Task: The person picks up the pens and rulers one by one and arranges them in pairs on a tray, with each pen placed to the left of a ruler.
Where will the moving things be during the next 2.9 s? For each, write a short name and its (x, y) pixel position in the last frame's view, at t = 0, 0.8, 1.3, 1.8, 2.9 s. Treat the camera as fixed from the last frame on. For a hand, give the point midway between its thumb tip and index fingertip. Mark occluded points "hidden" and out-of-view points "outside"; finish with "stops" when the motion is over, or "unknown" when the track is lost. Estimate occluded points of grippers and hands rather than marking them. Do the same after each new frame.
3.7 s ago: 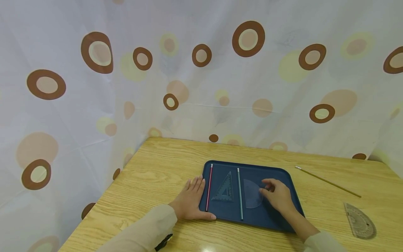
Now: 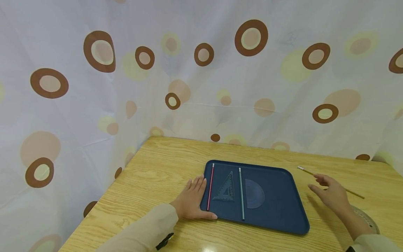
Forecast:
right hand: (311, 178) (318, 177) (323, 175) (320, 175) (324, 178)

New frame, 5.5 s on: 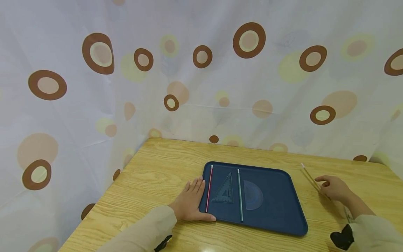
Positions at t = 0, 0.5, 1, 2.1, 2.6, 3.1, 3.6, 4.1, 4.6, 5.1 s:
yellow pencil: (321, 189) (319, 187) (316, 187) (313, 186) (315, 186) (314, 186) (308, 186) (302, 187) (297, 188) (291, 189)
right hand: (318, 181) (318, 177) (315, 177) (310, 176) (314, 177) (314, 177) (308, 177) (303, 178) (298, 179) (292, 179)

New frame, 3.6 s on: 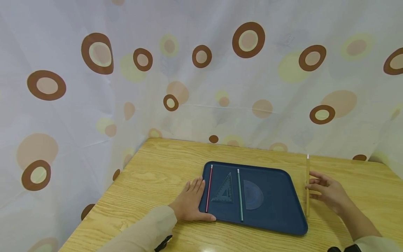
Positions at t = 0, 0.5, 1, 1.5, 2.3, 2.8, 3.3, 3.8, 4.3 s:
yellow pencil: (308, 185) (302, 186) (297, 188) (291, 189) (283, 192) (280, 193) (277, 195) (274, 196) (273, 197)
right hand: (308, 177) (302, 177) (298, 178) (292, 179) (283, 182) (281, 185) (279, 187) (277, 187) (275, 187)

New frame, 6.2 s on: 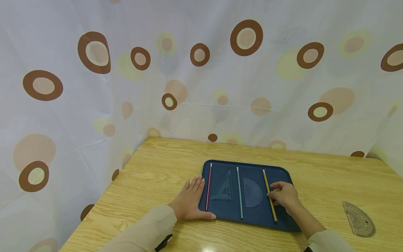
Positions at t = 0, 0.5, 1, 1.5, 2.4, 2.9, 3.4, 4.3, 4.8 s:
right hand: (272, 188) (272, 189) (274, 186) (277, 182) (285, 179) (290, 179) (296, 181) (307, 183) (316, 185)

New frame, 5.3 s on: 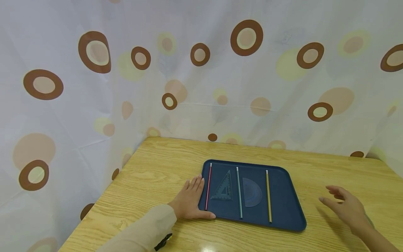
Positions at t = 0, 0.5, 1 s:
right hand: (322, 188) (331, 191) (340, 196)

